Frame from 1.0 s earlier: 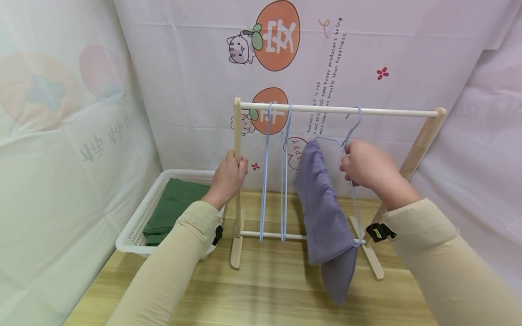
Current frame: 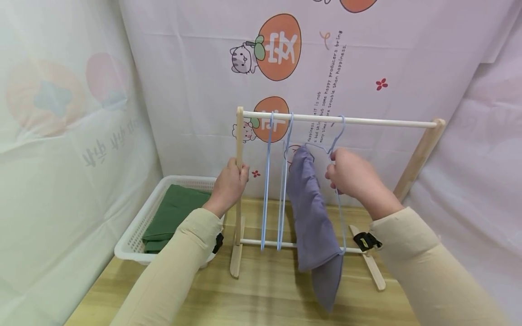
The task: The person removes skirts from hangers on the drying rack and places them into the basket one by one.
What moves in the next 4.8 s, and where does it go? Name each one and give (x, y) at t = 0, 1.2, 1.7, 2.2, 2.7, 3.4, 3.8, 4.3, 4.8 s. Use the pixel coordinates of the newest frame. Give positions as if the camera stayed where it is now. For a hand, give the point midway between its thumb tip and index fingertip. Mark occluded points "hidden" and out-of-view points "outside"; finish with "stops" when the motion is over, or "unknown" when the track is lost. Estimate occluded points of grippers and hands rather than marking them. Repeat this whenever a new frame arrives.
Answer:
purple skirt: (315, 226) (303, 227) (301, 227) stops
light blue wire hanger: (328, 179) (315, 180) (311, 180) stops
left hand: (250, 167) (250, 167) (250, 166) (250, 167) (250, 167) (248, 167) (244, 173) (259, 194) (270, 206)
right hand: (336, 162) (321, 159) (317, 160) (311, 160) (307, 155) stops

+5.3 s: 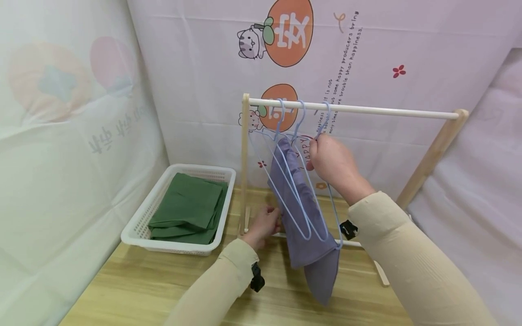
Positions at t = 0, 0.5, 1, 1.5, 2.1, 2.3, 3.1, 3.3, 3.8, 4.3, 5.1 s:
left hand: (284, 210) (288, 214) (283, 212) (277, 207) (270, 202) (269, 201) (270, 202) (267, 201) (265, 204) (264, 208) (263, 215)

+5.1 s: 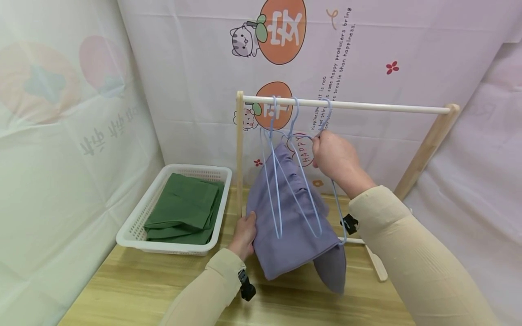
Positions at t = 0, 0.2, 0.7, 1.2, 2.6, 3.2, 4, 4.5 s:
purple skirt: (294, 224) (293, 224) (292, 225) (292, 228) (285, 231) (280, 230) (276, 228) (273, 227)
left hand: (260, 213) (258, 215) (252, 220) (252, 224) (233, 225) (223, 220) (209, 216) (205, 209)
right hand: (321, 142) (322, 143) (325, 143) (328, 145) stops

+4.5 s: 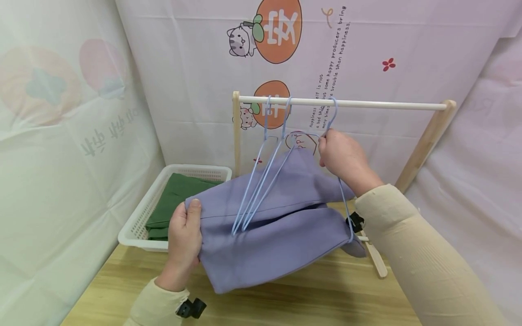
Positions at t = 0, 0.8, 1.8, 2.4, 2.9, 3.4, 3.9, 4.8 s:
purple skirt: (270, 224) (267, 224) (258, 231) (218, 255) (210, 254) (200, 246) (188, 235) (176, 233)
left hand: (203, 207) (197, 206) (183, 204) (171, 197) (167, 189) (158, 177) (161, 156) (161, 143)

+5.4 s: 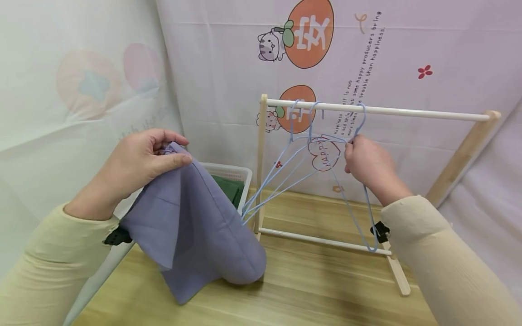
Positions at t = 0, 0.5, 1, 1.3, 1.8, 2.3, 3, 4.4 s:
purple skirt: (194, 227) (193, 227) (192, 227) (192, 226) (193, 222) (191, 217) (184, 204) (151, 199)
left hand: (195, 153) (197, 157) (193, 158) (193, 157) (189, 151) (180, 144) (170, 121) (157, 112)

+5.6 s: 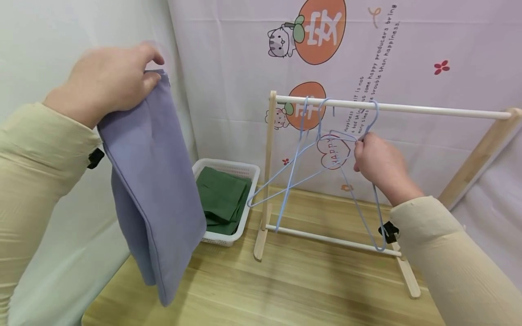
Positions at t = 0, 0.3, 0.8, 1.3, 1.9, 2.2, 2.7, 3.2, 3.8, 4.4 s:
purple skirt: (155, 184) (151, 186) (157, 171) (175, 163) (204, 148) (219, 145) (238, 141) (256, 148) (240, 156) (213, 167)
left hand: (163, 67) (163, 74) (154, 75) (171, 74) (195, 64) (208, 61) (233, 59) (245, 69) (224, 84) (190, 98)

